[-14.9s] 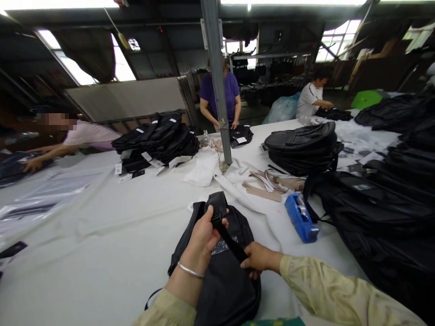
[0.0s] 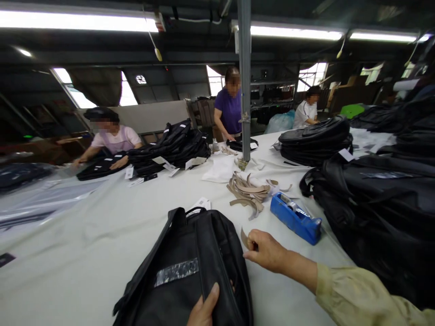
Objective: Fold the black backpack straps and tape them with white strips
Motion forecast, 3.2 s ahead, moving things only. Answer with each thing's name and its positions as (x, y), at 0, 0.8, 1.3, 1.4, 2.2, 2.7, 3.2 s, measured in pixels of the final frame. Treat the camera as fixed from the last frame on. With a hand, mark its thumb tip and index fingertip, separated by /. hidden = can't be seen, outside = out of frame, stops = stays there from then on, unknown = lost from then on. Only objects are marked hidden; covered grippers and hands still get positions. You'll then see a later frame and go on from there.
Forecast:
black backpack: (189, 276) outside outside outside outside outside outside
beige paper strip: (247, 240) outside outside outside outside outside outside
left hand: (223, 285)/(227, 283) outside outside/(240, 321) outside/(234, 315) outside outside outside
right hand: (247, 255)/(253, 253) outside (246, 319)/(242, 315) (241, 314)/(238, 315) outside (250, 320)/(249, 318) outside

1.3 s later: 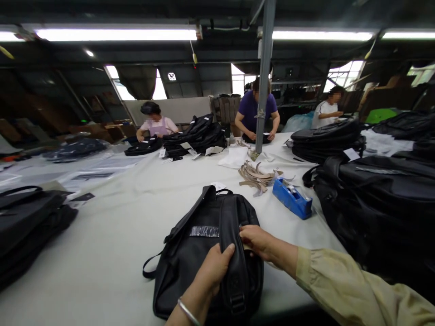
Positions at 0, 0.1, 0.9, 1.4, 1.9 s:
beige paper strip: (243, 244) (245, 247) (241, 249) (216, 252) (213, 252)
left hand: (234, 244)/(236, 243) (233, 245)/(232, 240) (232, 248)/(233, 246) (230, 248)/(233, 253) (230, 249)/(233, 257)
right hand: (239, 239)/(237, 238) (237, 236)/(235, 238) (247, 248)/(248, 247) (242, 241)/(241, 240) (234, 248)/(228, 241)

